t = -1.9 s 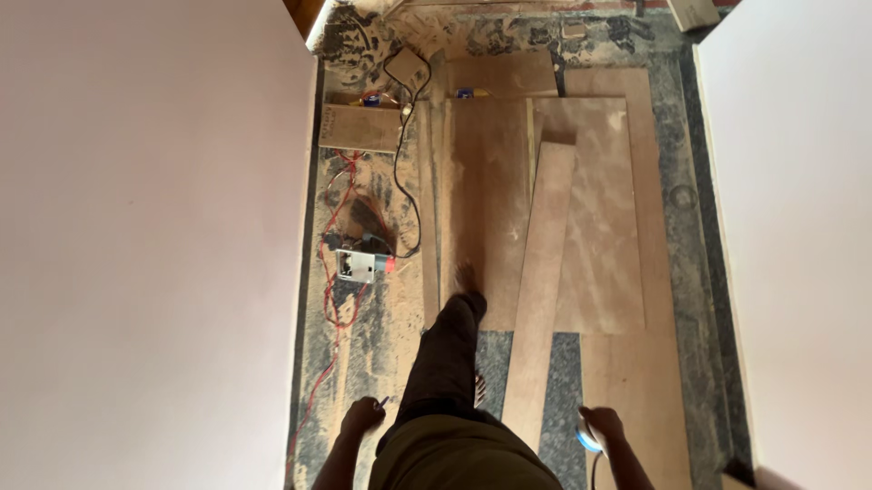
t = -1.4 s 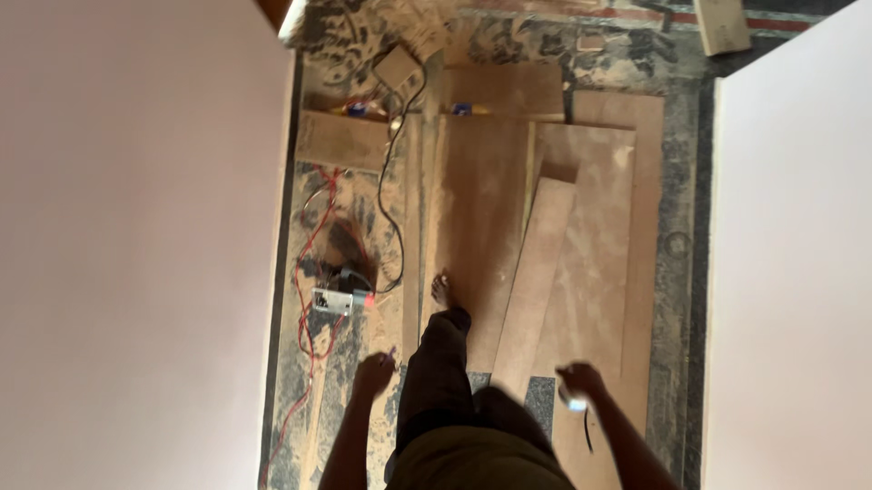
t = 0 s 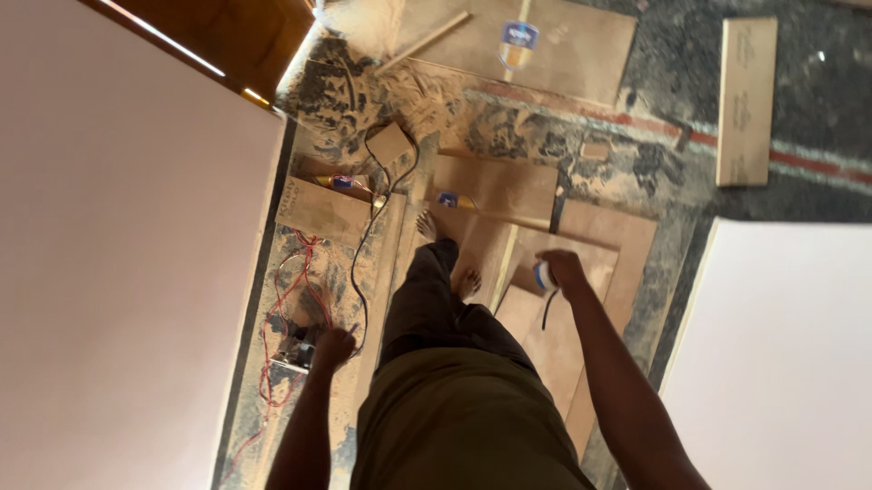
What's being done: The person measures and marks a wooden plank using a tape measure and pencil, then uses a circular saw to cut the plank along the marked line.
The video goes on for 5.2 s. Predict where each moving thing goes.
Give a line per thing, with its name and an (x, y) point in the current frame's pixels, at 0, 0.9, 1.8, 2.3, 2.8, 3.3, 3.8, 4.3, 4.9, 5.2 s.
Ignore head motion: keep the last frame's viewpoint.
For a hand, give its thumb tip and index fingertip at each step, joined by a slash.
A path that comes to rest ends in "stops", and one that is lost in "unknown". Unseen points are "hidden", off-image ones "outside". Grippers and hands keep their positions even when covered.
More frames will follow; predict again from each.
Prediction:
blue and white tape measure: (544, 276) (528, 178) (423, 146) (429, 103) (435, 119) (435, 129) (480, 131) (423, 238) (332, 413) outside
purple pencil: (353, 331) (391, 186) (383, 169) (393, 185) (391, 143) (386, 169) (398, 268) (427, 406) outside outside
small wooden block: hidden (403, 84) (403, 84) (400, 95) (398, 107) (373, 147) (382, 257) (411, 405) outside outside
left hand: (357, 331)/(356, 339) (393, 184)/(394, 194) (388, 177)/(383, 167) (402, 189)/(401, 179) (397, 134)/(398, 131) (391, 154)/(399, 157) (395, 253)/(399, 243) (420, 393)/(430, 385) outside outside
right hand: (536, 244)/(526, 247) (514, 161)/(515, 169) (412, 128)/(422, 122) (418, 95)/(430, 91) (420, 112)/(419, 123) (420, 134)/(412, 130) (457, 155)/(467, 149) (415, 268)/(426, 262) (329, 433)/(298, 424) outside

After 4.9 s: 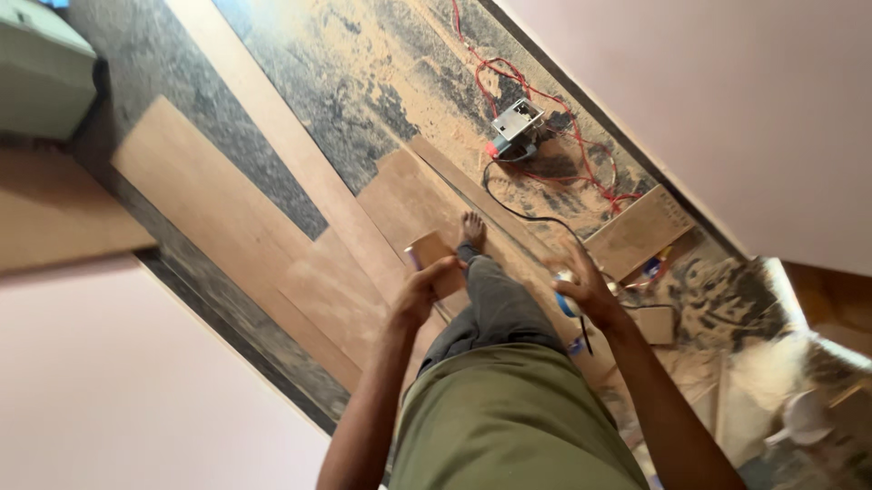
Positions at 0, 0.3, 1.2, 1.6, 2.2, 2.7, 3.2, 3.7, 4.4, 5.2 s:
blue and white tape measure: (567, 298) (482, 234) (407, 277) (366, 243) (387, 239) (404, 232) (405, 223) (427, 272) (444, 311) (256, 181)
purple pencil: (413, 260) (420, 211) (366, 129) (341, 92) (344, 68) (359, 66) (370, 93) (268, 147) (306, 77) outside
small wooden block: (436, 260) (440, 218) (322, 67) (357, 79) (358, 46) (379, 48) (391, 81) (276, 157) (322, 91) outside
left hand: (448, 259)/(455, 253) (457, 231)/(464, 209) (317, 102)/(349, 101) (345, 54)/(400, 84) (345, 35)/(406, 58) (361, 24)/(419, 53) (381, 70)/(409, 102) (285, 140)/(287, 163) (327, 93)/(327, 100) outside
right hand: (553, 288)/(562, 241) (475, 247)/(486, 163) (408, 240)/(405, 260) (383, 198)/(366, 229) (399, 191)/(385, 225) (411, 183)/(396, 217) (418, 177)/(401, 206) (436, 352)/(445, 348) (447, 278)/(466, 294) (276, 167)/(280, 190)

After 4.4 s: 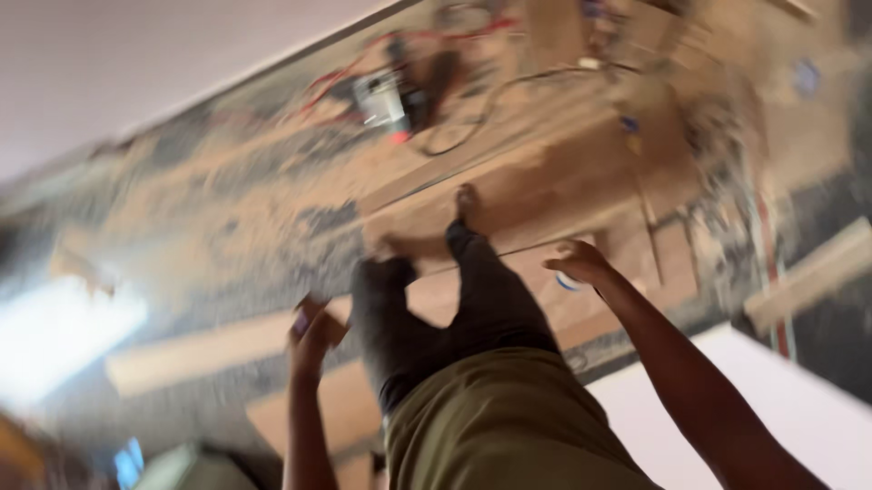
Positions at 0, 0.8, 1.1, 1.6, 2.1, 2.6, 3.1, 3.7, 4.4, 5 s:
blue and white tape measure: (568, 280) (377, 396) (392, 306) (402, 263) (387, 236) (397, 238) (401, 237) (409, 245) stops
purple pencil: (300, 325) (137, 253) (217, 224) (319, 181) (317, 176) (321, 177) (325, 177) (354, 237) (360, 230) (362, 233)
small wooden block: (323, 323) (144, 267) (222, 215) (326, 171) (324, 167) (328, 168) (329, 168) (366, 225) (375, 217) (375, 217)
left hand: (321, 312)/(325, 311) (159, 260)/(146, 266) (231, 222)/(227, 217) (323, 182)/(311, 177) (323, 176)/(310, 170) (325, 177)/(314, 173) (328, 177)/(316, 175) (356, 232)/(354, 225) (361, 231)/(362, 215) (365, 229)/(362, 216)
right hand: (537, 264)/(556, 246) (369, 374)/(388, 375) (384, 299)/(396, 302) (408, 256)/(413, 256) (387, 230)/(398, 229) (395, 246)/(408, 244) (392, 239)/(409, 230) (368, 228)/(384, 219) (369, 226)/(386, 210) (363, 221)/(384, 210)

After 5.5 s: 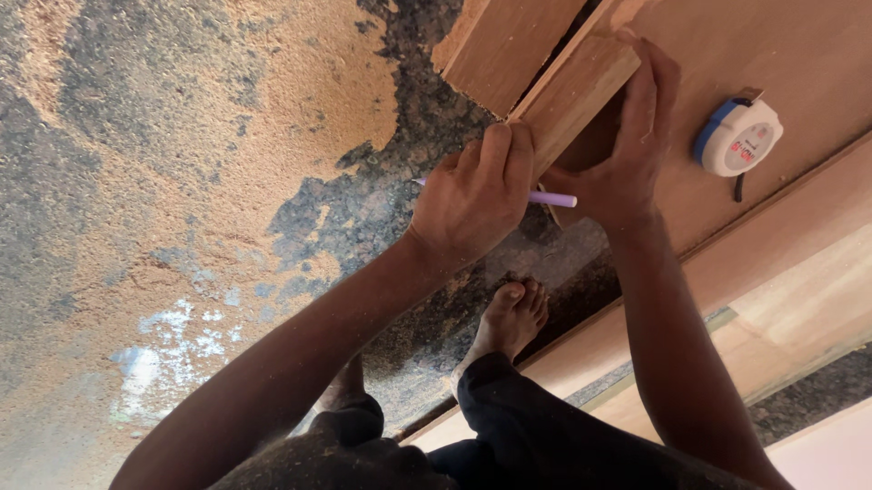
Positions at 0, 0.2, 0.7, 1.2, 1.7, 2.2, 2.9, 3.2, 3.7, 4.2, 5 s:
purple pencil: (548, 199) (549, 199) (551, 198) (553, 197) (554, 194) (484, 196) (496, 185) (506, 179) (512, 178) (505, 158) (507, 157)
small wooden block: (576, 99) (578, 99) (581, 98) (581, 97) (583, 94) (577, 97) (581, 91) (585, 88) (586, 86) stops
left hand: (539, 163)/(512, 125) (538, 165)/(512, 125) (541, 163)/(512, 125) (538, 162)/(513, 122) (539, 162)/(510, 127) (501, 183)/(467, 126) (513, 166)/(507, 122) (517, 156)/(511, 119) (515, 159)/(512, 116) (495, 149)/(502, 117) (508, 150)/(514, 111)

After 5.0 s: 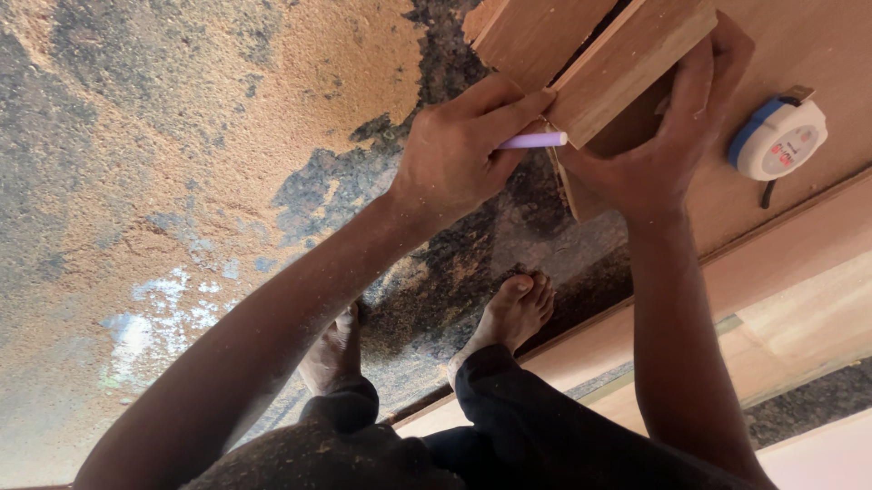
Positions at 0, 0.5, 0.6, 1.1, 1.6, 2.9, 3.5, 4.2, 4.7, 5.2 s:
purple pencil: (531, 142) (528, 145) (528, 146) (530, 147) (520, 122) (548, 81) outside (686, 153) (692, 113) (591, 244)
small wooden block: (632, 68) (627, 71) (625, 69) (627, 65) (613, 74) (627, 34) (615, 70) (613, 64) (622, 57) (617, 64)
left hand: (533, 134)/(544, 92) (532, 134)/(542, 98) (530, 134)/(542, 99) (534, 144)/(541, 102) (516, 122)/(545, 80) (562, 97)/(548, 63) (598, 111)/outside (588, 110)/(593, 7) (604, 105)/(571, 92) (600, 100)/(548, 112)
right hand: (551, 138)/(690, 19) (544, 134)/(683, 16) (542, 133)/(677, 15) (552, 131)/(680, 13) (547, 122)/(677, 24) (573, 132)/(593, 56) outside (669, 152)/(690, 130) (669, 122)/(720, 80) (571, 240)/(584, 217)

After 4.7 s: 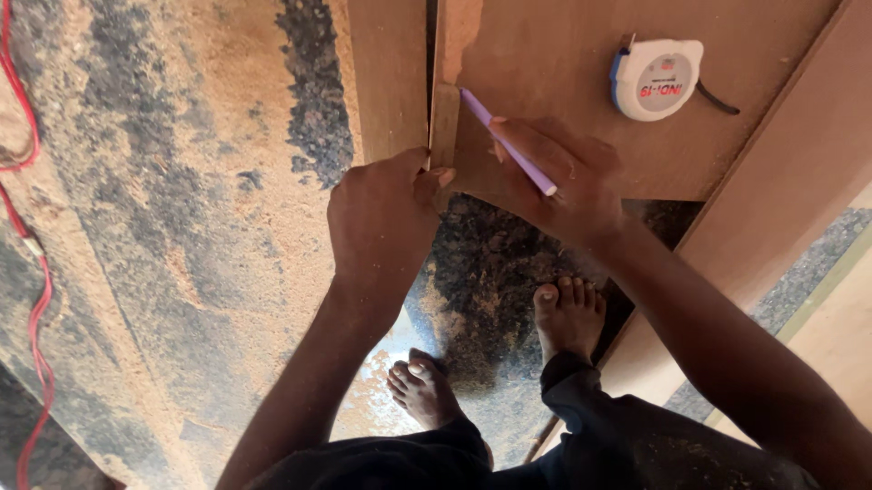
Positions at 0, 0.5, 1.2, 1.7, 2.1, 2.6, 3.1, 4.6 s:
purple pencil: (507, 142) (502, 267) (504, 180) (513, 239) (535, 234) (588, 183) (615, 180) (548, 146)
small wooden block: (444, 132) (447, 136) (447, 127) (450, 127) (442, 125) (259, 209) (247, 221) (227, 229)
left hand: (450, 171)/(430, 172) (450, 166)/(425, 192) (451, 163)/(427, 182) (451, 161)/(430, 185) (438, 180)/(431, 183) (248, 230)/(244, 220) (230, 247)/(228, 228) (216, 254)/(201, 242)
right hand: (506, 150)/(497, 118) (488, 270)/(481, 251) (499, 181)/(488, 157) (505, 239)/(501, 220) (526, 232)/(520, 217) (580, 169)/(570, 177) (620, 156)/(594, 183) (536, 151)/(555, 153)

